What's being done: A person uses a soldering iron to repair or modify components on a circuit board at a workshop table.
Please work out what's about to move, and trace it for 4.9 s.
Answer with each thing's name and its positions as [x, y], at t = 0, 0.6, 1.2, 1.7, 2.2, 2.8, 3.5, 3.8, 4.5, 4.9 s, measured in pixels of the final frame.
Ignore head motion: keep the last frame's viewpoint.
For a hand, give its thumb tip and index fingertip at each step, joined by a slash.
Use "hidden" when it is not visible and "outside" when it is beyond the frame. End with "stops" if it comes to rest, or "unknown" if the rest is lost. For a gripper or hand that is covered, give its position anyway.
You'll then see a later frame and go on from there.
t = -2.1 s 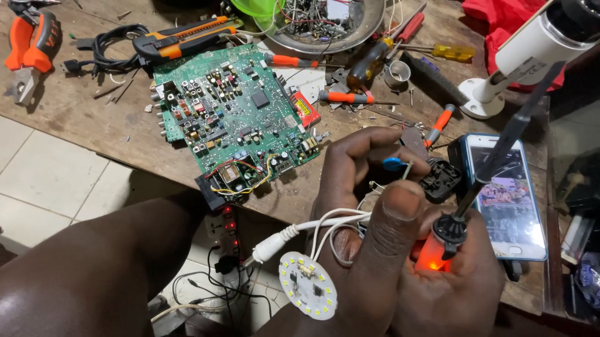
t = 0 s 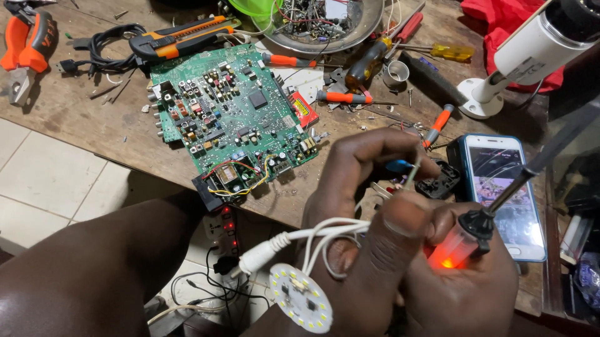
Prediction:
small green circuit board with white wires and LED disc: [401, 194] [365, 193] [270, 120] [242, 104] [250, 107] [269, 109] [248, 101] [256, 101] stops
soldering iron with glowing red handle: [480, 221] [488, 203] [397, 217] [374, 235] [370, 236] [371, 235] [370, 236] [373, 235] stops
left hand: [405, 192]/[410, 140] [294, 125]/[368, 122] [133, 46]/[253, 43] [78, 12]/[237, 12] outside/[274, 9] outside/[324, 29] outside/[258, 1] outside outside/[280, 3] outside/[284, 3]
right hand: [399, 215]/[431, 239] [406, 231]/[445, 235] [387, 236]/[363, 218] [366, 254]/[348, 245] [362, 253]/[343, 249] [355, 258]/[350, 229] [358, 256]/[345, 238] [362, 255]/[345, 239] [364, 255]/[346, 240] [367, 253]/[346, 242]

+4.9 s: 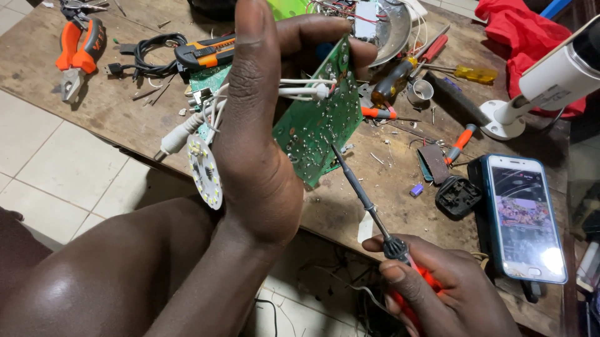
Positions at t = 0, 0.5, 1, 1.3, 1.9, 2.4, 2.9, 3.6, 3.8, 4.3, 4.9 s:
small green circuit board with white wires and LED disc: [321, 114] [332, 117] [329, 118] [329, 117] [327, 118] [326, 115] [334, 115] [328, 109] [328, 110] [330, 112] [330, 117]
left hand: [244, 28]/[347, 31] [275, 28]/[363, 36] [266, 25]/[363, 37] [267, 30]/[360, 38] [263, 29]/[361, 39] [266, 26]/[352, 36] [296, 38]/[355, 33] [288, 36]/[340, 28] [283, 38]/[340, 27] [282, 36]/[347, 31] [281, 39]/[363, 40]
right hand: [386, 262]/[364, 250] [388, 259]/[362, 252] [386, 263]/[364, 251] [386, 265]/[365, 253] [386, 260]/[367, 251] [386, 263]/[374, 243] [389, 260]/[370, 247] [392, 252]/[357, 253] [388, 259]/[355, 256] stops

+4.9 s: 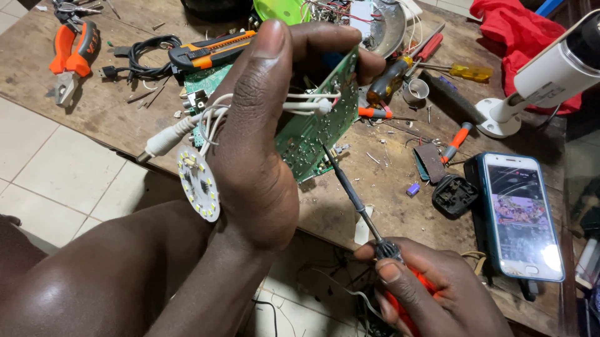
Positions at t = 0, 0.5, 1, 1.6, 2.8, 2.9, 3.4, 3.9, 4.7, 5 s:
small green circuit board with white wires and LED disc: [321, 117] [321, 119] [320, 122] [319, 117] [333, 111] [333, 112] [328, 108] [330, 111] [335, 119] [324, 113]
soldering iron with glowing red handle: [385, 249] [384, 250] [382, 249] [389, 240] [395, 237] [395, 237] [396, 238] [395, 241] [396, 239] [397, 237]
left hand: [268, 39]/[353, 39] [257, 44]/[354, 44] [261, 52]/[353, 47] [262, 44]/[344, 40] [227, 41]/[361, 18] [226, 39]/[360, 17] [218, 44]/[349, 16] [226, 35]/[359, 31] [250, 45]/[367, 47] [218, 43]/[329, 29]
right hand: [383, 263]/[352, 255] [379, 265]/[350, 255] [376, 266]/[347, 254] [378, 256]/[370, 236] [380, 252]/[369, 240] [381, 253]/[369, 239] [380, 254]/[371, 243] [382, 254]/[366, 251] [382, 251]/[375, 237] [382, 251]/[377, 235]

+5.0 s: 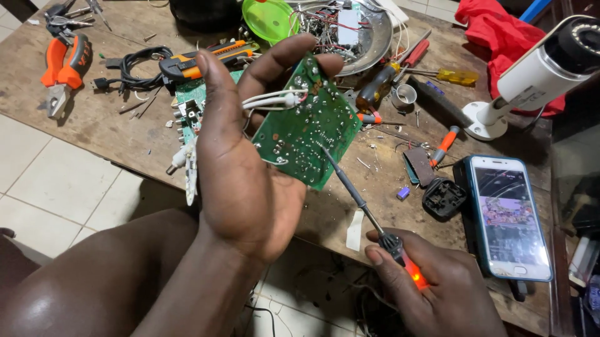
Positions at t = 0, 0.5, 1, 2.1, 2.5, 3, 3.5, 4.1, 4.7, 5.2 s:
small green circuit board with white wires and LED disc: [308, 124] [322, 135] [305, 124] [317, 135] [316, 133] [314, 125] [311, 126] [309, 126] [306, 126] [310, 131]
soldering iron with glowing red handle: [389, 242] [386, 244] [391, 240] [385, 246] [386, 244] [390, 242] [388, 245] [391, 242] [390, 244] [406, 235]
left hand: [202, 60]/[311, 44] [247, 69]/[363, 65] [197, 69]/[295, 43] [244, 75]/[351, 65] [239, 72]/[342, 58] [220, 69]/[326, 51] [216, 68]/[323, 50] [212, 69]/[316, 50] [205, 68]/[309, 48] [211, 70]/[313, 53]
right hand: [375, 256]/[369, 240] [372, 257]/[366, 242] [373, 254]/[372, 235] [370, 260]/[363, 250] [371, 258]/[367, 248] [373, 256]/[370, 248] [371, 255]/[369, 241] [375, 256]/[372, 243] [373, 259]/[371, 243] [386, 248]/[399, 264]

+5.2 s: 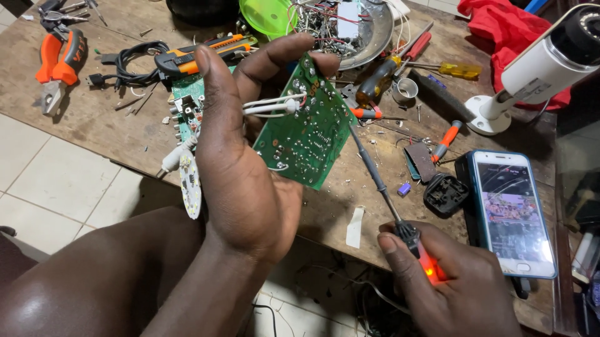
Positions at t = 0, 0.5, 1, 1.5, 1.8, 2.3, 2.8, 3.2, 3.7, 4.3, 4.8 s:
small green circuit board with white wires and LED disc: [307, 124] [379, 200] [378, 206] [385, 206] [395, 215] [394, 211] [397, 212] [393, 211] [293, 127] [290, 122] [298, 131]
soldering iron with glowing red handle: [406, 231] [432, 224] [420, 230] [428, 228] [426, 226] [450, 226] [436, 228] [423, 222] [390, 232] [387, 233] [393, 234]
left hand: [201, 60]/[308, 42] [316, 135]/[392, 133] [320, 142]/[391, 143] [332, 143]/[406, 143] [351, 158]/[420, 156] [347, 150]/[416, 150] [350, 155]/[396, 141] [344, 160]/[386, 154] [179, 73]/[271, 62] [166, 50]/[293, 48] [191, 39]/[327, 64]
right hand: [386, 244]/[399, 261] [393, 235]/[396, 218] [385, 244]/[387, 231] [396, 237]/[400, 221] [401, 236]/[404, 241] [418, 236]/[414, 236] [407, 237]/[411, 225] [400, 233]/[402, 242] [378, 247]/[391, 266] [374, 249]/[408, 275] [388, 254]/[392, 223]

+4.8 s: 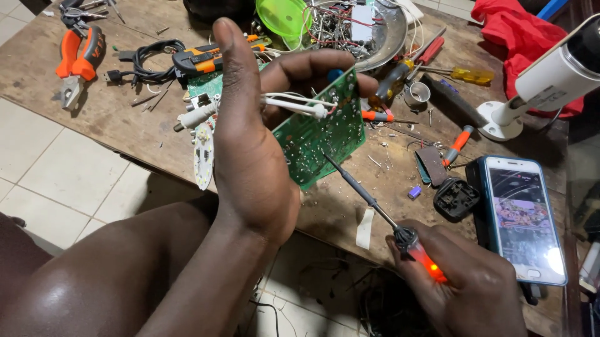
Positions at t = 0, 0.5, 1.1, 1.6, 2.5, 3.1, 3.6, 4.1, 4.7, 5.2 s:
small green circuit board with white wires and LED disc: [322, 129] [322, 130] [316, 126] stops
left hand: [224, 35]/[351, 63] [231, 41]/[353, 64] [216, 47]/[330, 59] [202, 50]/[317, 50] [206, 51]/[317, 51] stops
right hand: [399, 257]/[404, 226] [403, 258]/[403, 221] [397, 257]/[398, 229] [382, 256]/[395, 270] [382, 258]/[385, 255] [391, 259]/[393, 255] [389, 259]/[390, 246] [392, 249]/[398, 250] [389, 259]/[392, 239] [388, 253]/[393, 254]

